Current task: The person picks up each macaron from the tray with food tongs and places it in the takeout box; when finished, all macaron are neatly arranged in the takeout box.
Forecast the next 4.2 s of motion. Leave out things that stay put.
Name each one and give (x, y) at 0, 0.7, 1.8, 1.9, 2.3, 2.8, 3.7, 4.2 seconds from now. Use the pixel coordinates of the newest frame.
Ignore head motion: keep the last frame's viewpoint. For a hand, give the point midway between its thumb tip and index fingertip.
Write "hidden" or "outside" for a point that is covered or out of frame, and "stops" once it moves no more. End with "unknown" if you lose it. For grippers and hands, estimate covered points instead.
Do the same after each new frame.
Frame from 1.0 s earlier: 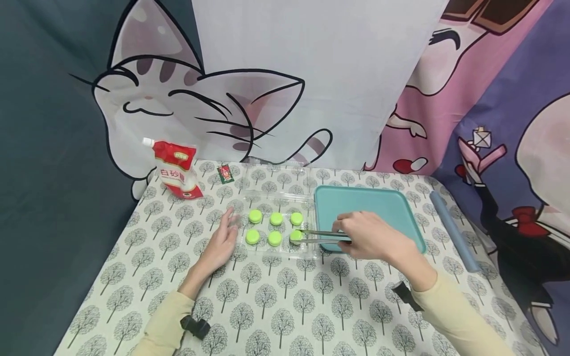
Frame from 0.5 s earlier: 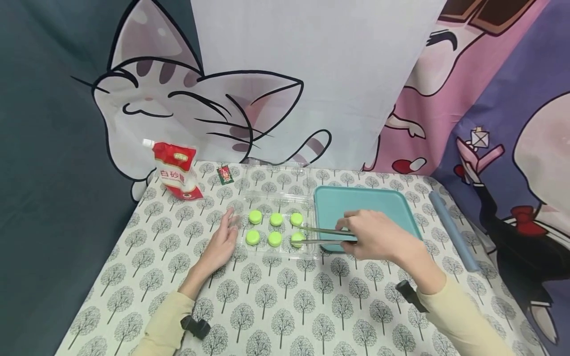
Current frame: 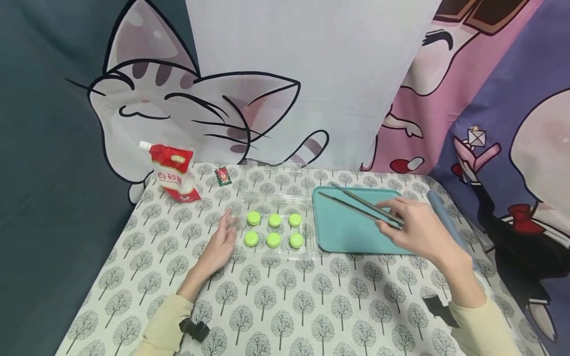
metal food tongs: (365, 207) (428, 199) (433, 232) (432, 233) (431, 234) (434, 241) stops
right hand: (377, 217) (439, 211) (442, 242) (441, 244) (442, 240) (414, 191) (322, 172) (312, 162)

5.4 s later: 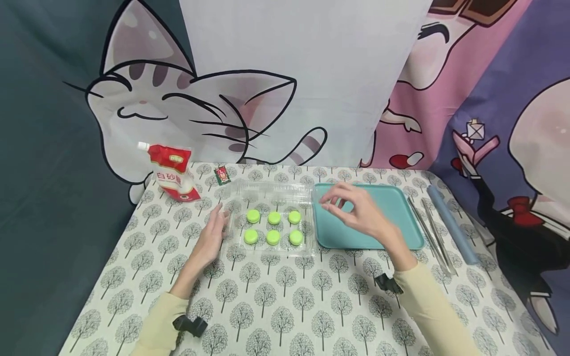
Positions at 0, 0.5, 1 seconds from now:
left hand: (220, 207) (219, 228) (226, 246)
right hand: (324, 207) (320, 246) (317, 251)

